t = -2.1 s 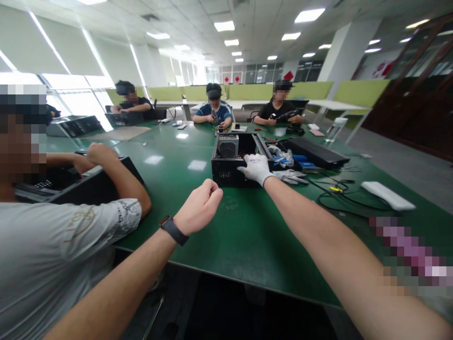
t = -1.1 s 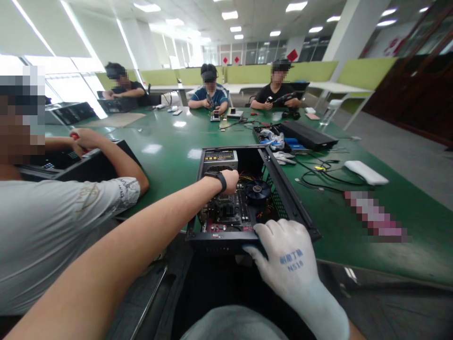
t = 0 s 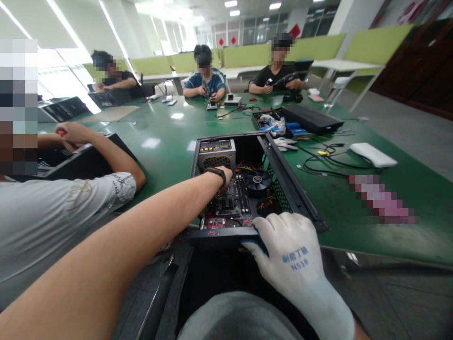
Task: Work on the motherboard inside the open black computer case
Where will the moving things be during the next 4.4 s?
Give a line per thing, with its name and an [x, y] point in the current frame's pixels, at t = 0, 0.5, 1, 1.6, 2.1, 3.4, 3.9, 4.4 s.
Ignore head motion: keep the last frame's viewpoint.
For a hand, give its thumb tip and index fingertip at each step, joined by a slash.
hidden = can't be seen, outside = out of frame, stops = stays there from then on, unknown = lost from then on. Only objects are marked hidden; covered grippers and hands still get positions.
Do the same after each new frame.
open black computer case: [249, 191] [249, 191] [249, 191] [249, 191] [248, 191] [248, 191] [247, 192] [237, 157]
left hand: [220, 197]/[225, 185] [220, 194]/[224, 184] [220, 195]/[225, 183] [220, 195]/[223, 185] [221, 194]/[224, 184] [221, 196]/[224, 186] [236, 185]/[233, 179] [222, 130]/[219, 146]
right hand: [248, 236]/[258, 229] [248, 238]/[259, 231] [247, 237]/[258, 229] [248, 237]/[258, 228] [248, 238]/[258, 228] [248, 237]/[257, 229] [249, 237]/[259, 229] [235, 173]/[246, 166]

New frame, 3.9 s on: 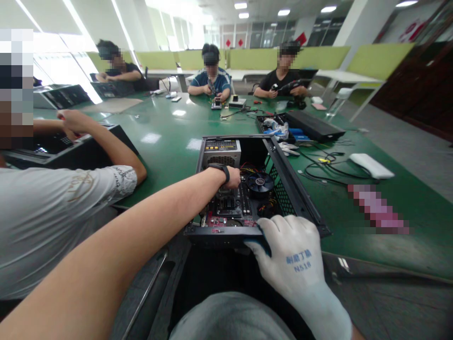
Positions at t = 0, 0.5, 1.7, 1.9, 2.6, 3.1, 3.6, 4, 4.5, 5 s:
open black computer case: [251, 193] [242, 157] [233, 140] [238, 155] [251, 190] stops
left hand: [238, 185]/[235, 180] [233, 129]/[227, 146] [206, 152]/[205, 143] [223, 148]/[222, 131] [228, 188]/[231, 181] [224, 193]/[228, 181] stops
right hand: [252, 238]/[262, 230] [239, 174]/[250, 167] [229, 153]/[239, 148] [234, 175]/[245, 168] [251, 233]/[260, 226] stops

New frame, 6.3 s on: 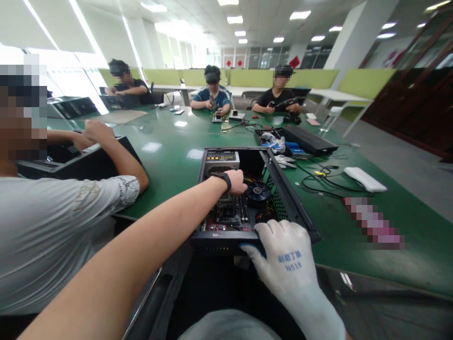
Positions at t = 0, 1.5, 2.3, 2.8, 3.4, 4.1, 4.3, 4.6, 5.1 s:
open black computer case: [249, 200] [236, 154] [250, 200] stops
right hand: [246, 244]/[260, 237] [230, 168]/[241, 164] [247, 240]/[260, 235] stops

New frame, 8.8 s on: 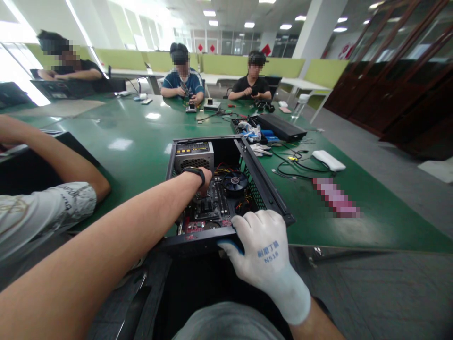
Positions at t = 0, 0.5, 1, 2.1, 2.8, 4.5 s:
right hand: [221, 241]/[237, 231] [221, 241]/[236, 230] [221, 241]/[236, 229] [226, 243]/[233, 219] [320, 177]/[336, 173] unknown

